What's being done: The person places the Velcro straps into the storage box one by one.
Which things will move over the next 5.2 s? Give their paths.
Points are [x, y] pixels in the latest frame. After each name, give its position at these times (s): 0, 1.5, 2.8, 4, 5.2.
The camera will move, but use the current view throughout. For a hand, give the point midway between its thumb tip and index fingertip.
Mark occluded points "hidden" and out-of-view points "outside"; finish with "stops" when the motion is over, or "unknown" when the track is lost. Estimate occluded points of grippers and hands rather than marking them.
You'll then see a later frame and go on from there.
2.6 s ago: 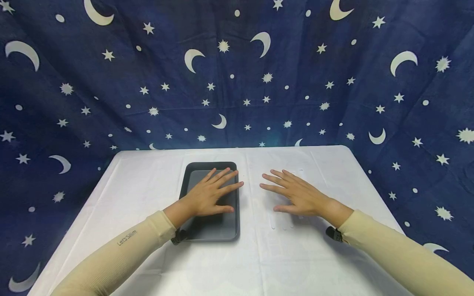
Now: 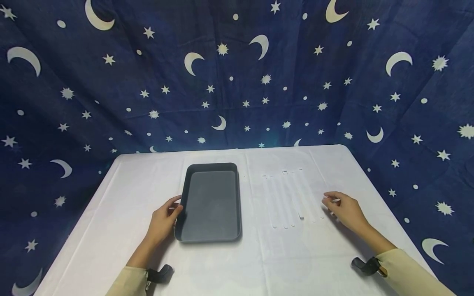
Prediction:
left hand: [182, 201] [180, 209] [179, 210] stops
right hand: [327, 198] [321, 208] [321, 208] [321, 207] [317, 203]

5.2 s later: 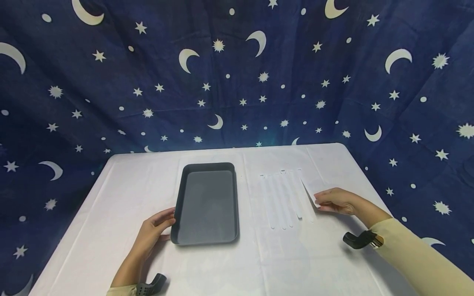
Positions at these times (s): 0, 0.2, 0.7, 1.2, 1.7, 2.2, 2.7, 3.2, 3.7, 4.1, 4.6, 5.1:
white Velcro strap: [309, 189] [309, 187] [310, 184] [311, 178] [303, 181] [292, 181] [276, 180] [258, 185] [237, 188] [222, 188] [208, 186] [198, 190]
right hand: [316, 203] [317, 201] [318, 196] [317, 192] [309, 195] [298, 196] [283, 196] [263, 202] [242, 203] [226, 204] [211, 202] [200, 205]

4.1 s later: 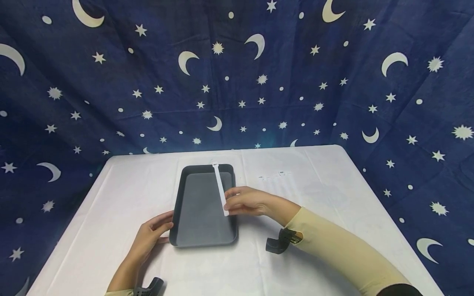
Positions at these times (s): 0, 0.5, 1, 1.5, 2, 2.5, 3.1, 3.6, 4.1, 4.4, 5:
white Velcro strap: [221, 189] [207, 188] [197, 191] [191, 195] [190, 199] [188, 200] stops
right hand: [225, 205] [210, 203] [199, 206] [191, 210] [188, 213] [187, 214] [188, 218] [222, 199] [297, 190] [311, 202] [310, 212]

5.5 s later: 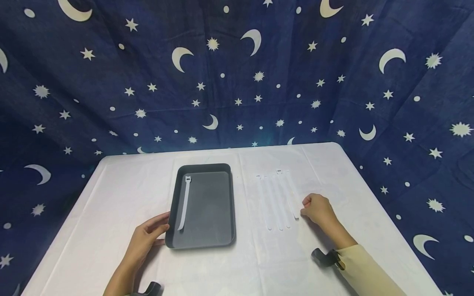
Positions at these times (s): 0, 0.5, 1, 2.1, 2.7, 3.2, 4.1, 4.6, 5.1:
white Velcro strap: [296, 197] [296, 197] [298, 198] [297, 189] [287, 190] [273, 187] [234, 190] [215, 196] [204, 200]
right hand: [307, 210] [306, 208] [307, 209] [305, 197] [295, 197] [280, 196] [239, 199] [220, 207] [208, 210]

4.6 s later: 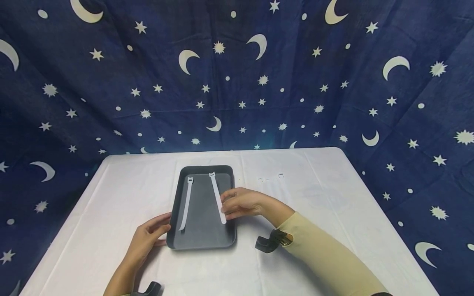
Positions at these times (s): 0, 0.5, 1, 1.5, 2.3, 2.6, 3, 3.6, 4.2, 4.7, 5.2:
white Velcro strap: [218, 197] [206, 201] [201, 207] [198, 208] [196, 211] [196, 212] stops
right hand: [222, 208] [211, 211] [205, 216] [201, 219] [198, 224] [197, 227] [198, 230] [199, 230] [250, 206] [301, 205] [298, 210]

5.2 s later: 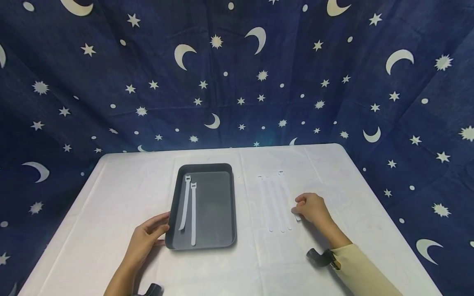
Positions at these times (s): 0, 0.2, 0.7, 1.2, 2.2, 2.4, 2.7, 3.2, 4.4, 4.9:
white Velcro strap: [289, 196] [289, 196] [289, 196] [289, 196] [289, 194] [289, 193] [289, 192] [290, 189] [292, 183] [290, 183]
right hand: [298, 208] [298, 209] [298, 209] [298, 208] [297, 206] [297, 206] [297, 206] [297, 202] [299, 198] [295, 199]

